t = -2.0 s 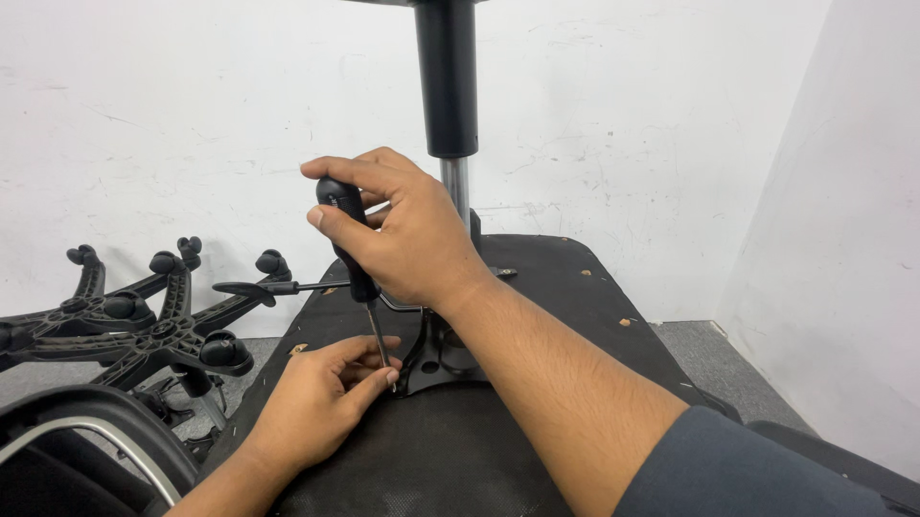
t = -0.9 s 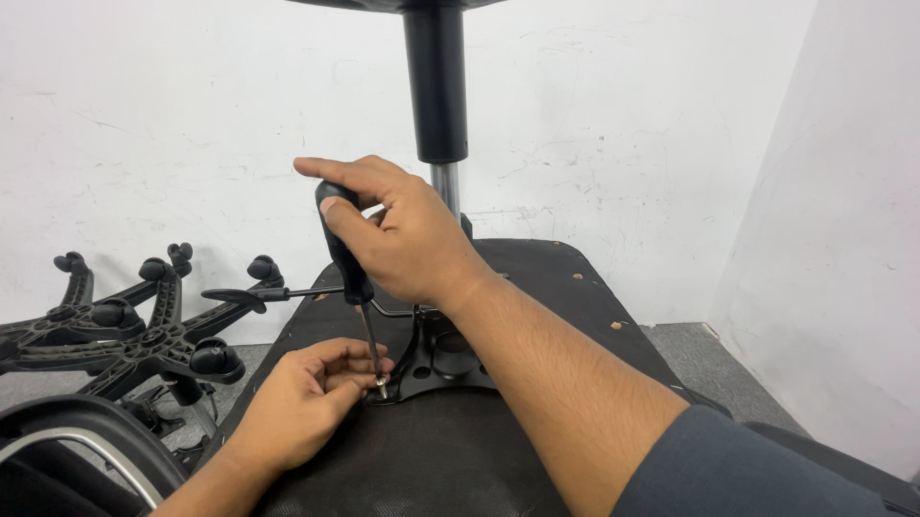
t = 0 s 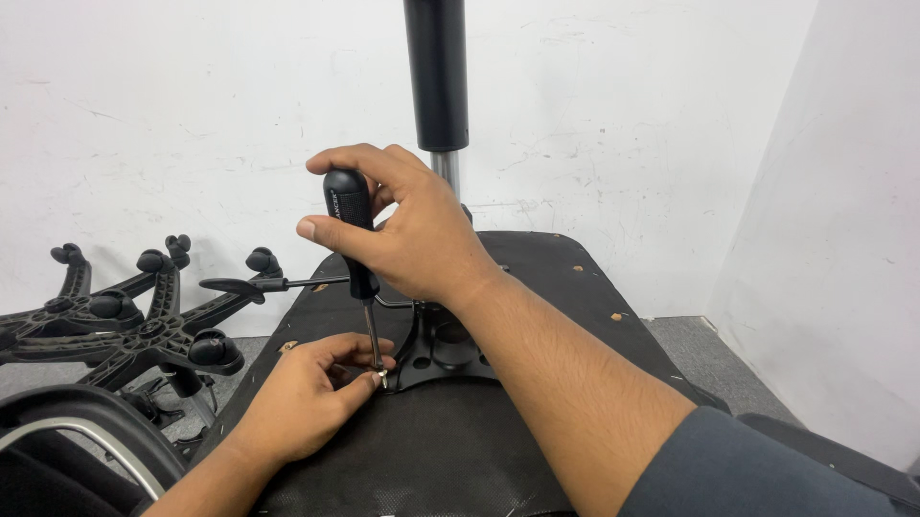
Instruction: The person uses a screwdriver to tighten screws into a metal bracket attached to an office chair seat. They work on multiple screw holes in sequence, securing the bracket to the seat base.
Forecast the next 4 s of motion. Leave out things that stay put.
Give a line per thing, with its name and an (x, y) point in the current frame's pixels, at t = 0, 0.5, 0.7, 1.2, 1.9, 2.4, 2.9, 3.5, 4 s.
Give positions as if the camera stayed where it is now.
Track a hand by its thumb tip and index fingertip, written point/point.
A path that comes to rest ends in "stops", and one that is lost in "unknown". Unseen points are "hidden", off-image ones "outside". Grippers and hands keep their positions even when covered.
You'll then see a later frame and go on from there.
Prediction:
black-handled screwdriver: (361, 271) (444, 243) (447, 259) (435, 270) stops
left hand: (380, 374)/(389, 345) (379, 373)/(371, 311) (379, 366)/(342, 284) (369, 369)/(299, 267) (375, 377)/(358, 302) (372, 377)/(372, 339) (375, 377)/(376, 341) (375, 374)/(385, 341) (383, 374)/(388, 347)
right hand: (301, 232)/(308, 172) (454, 167)/(485, 179) (479, 208)/(503, 226) (479, 239)/(493, 252) (468, 245)/(475, 259) stops

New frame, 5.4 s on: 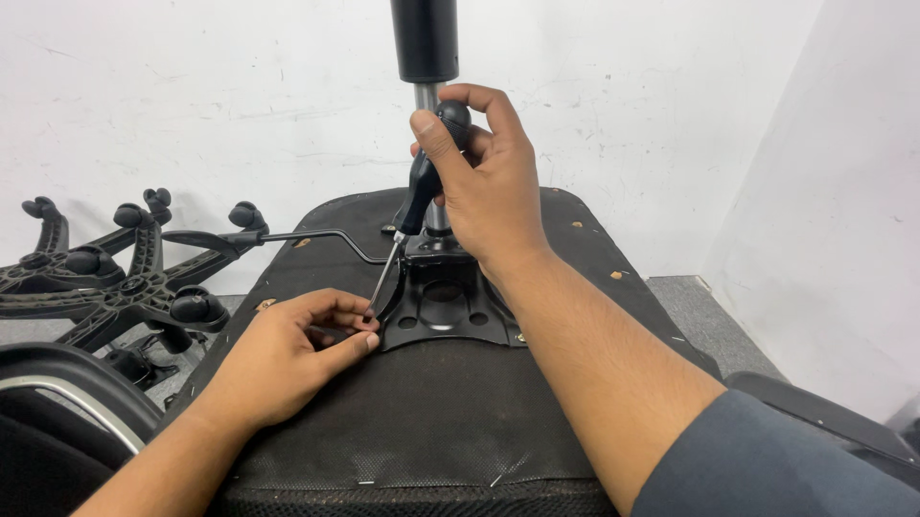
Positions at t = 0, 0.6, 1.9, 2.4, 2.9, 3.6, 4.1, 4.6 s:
black-handled screwdriver: (414, 210) (388, 218) (377, 218) (374, 221) (366, 221) (339, 228) stops
right hand: (416, 120)/(436, 106) (369, 129)/(387, 105) (361, 132)/(364, 104) (337, 143)/(340, 112) (334, 139)/(336, 103) (290, 173)/(284, 113) (284, 162)/(264, 100) (290, 150)/(271, 98)

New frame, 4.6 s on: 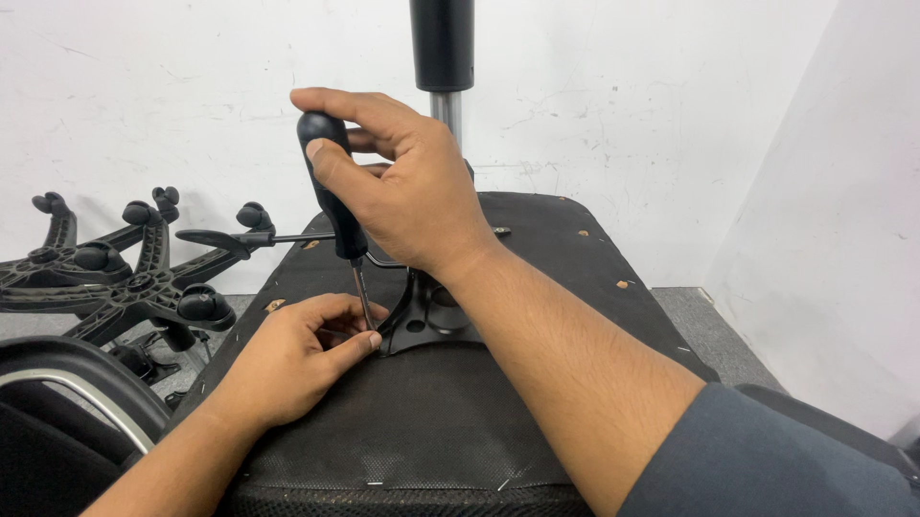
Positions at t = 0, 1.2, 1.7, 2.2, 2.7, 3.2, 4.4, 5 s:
right hand: (309, 152)/(292, 102) (340, 153)/(310, 133) (288, 156)/(301, 129) (317, 144)/(305, 124) (296, 135)/(283, 122) (284, 164)/(292, 139) (289, 164)/(294, 145) (301, 164)/(304, 147)

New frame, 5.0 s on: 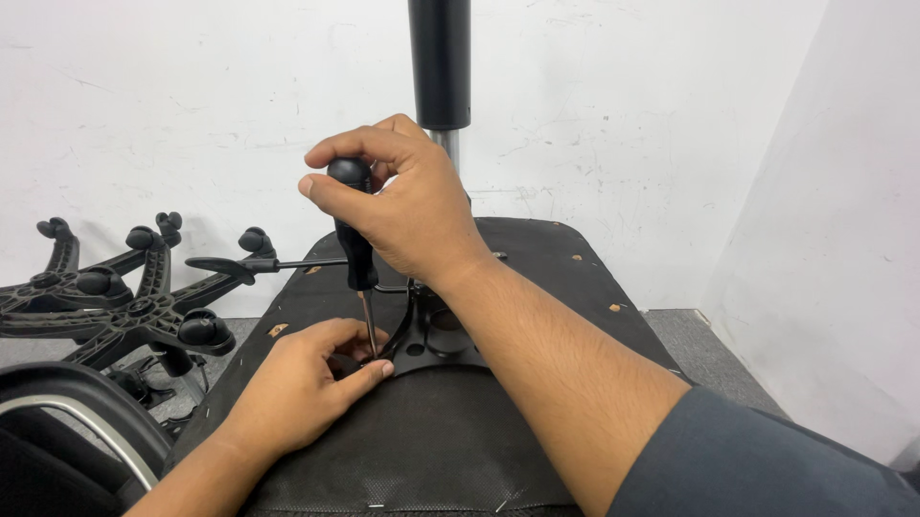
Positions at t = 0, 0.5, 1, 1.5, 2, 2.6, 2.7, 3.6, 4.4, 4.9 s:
black-handled screwdriver: (361, 263) (358, 263) (351, 266) (342, 268) (347, 272) stops
right hand: (311, 192)/(314, 176) (303, 190)/(300, 173) (297, 197)/(289, 161) (285, 205)/(276, 162) (310, 182)/(291, 166) (292, 197)/(293, 176) (290, 205)/(297, 181) (307, 178)/(305, 165) (297, 190)/(289, 174) (284, 210)/(290, 179)

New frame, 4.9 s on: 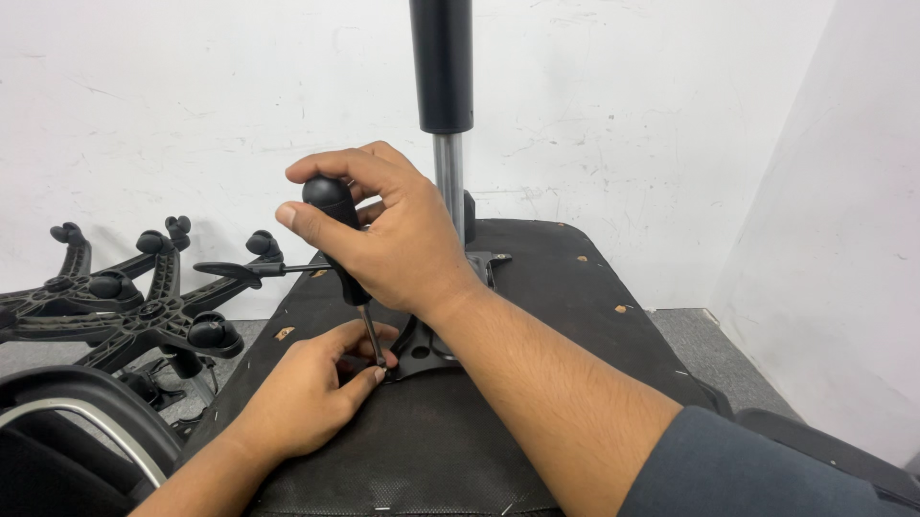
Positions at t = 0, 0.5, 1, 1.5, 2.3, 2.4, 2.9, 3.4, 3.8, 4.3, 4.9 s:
left hand: (383, 371)/(394, 334) (390, 373)/(393, 343) (390, 364)/(384, 347) (388, 363)/(385, 347) (382, 369)/(390, 342) (382, 368)/(390, 343) (390, 366)/(385, 349) (384, 363)/(381, 335) (369, 365)/(381, 340) (356, 364)/(375, 344) (380, 358)/(384, 345)
right hand: (287, 217)/(293, 188) (299, 207)/(292, 174) (288, 218)/(302, 190) (281, 211)/(274, 182) (316, 206)/(300, 161) (316, 208)/(300, 161) (287, 226)/(296, 177) (290, 210)/(287, 176) (304, 210)/(314, 188) (302, 201)/(305, 181) (321, 186)/(300, 170)

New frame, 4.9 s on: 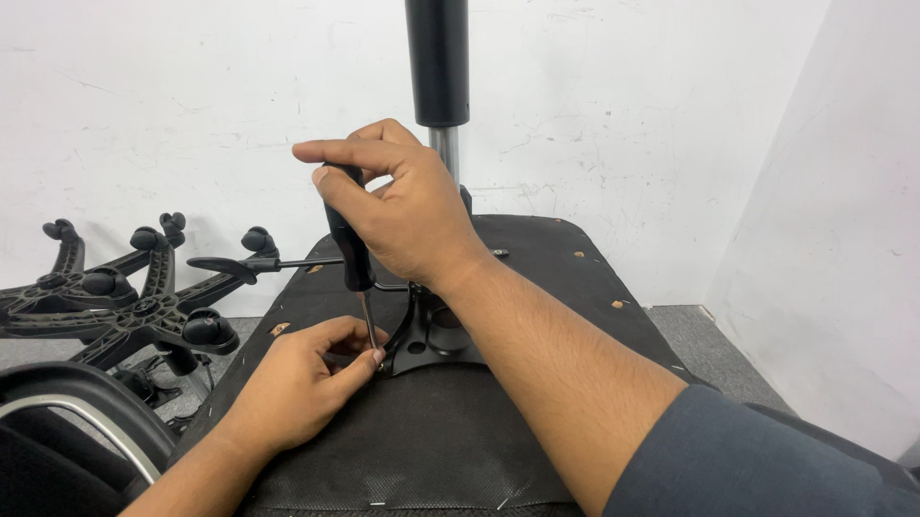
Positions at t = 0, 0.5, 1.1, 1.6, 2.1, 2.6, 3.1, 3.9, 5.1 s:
left hand: (377, 353)/(381, 339) (381, 349)/(378, 329) (362, 343)/(374, 307) (373, 300)/(358, 271) (371, 301)/(361, 260) (368, 310)/(351, 266) (359, 310)/(346, 260) (366, 309)/(353, 263) (371, 307)/(355, 275)
right hand: (317, 178)/(296, 162) (333, 169)/(299, 156) (302, 207)/(313, 182) (302, 186)/(305, 163) (319, 195)/(300, 162) (317, 178)/(308, 163) (305, 189)/(296, 168) (306, 193)/(302, 167) (318, 174)/(284, 136)

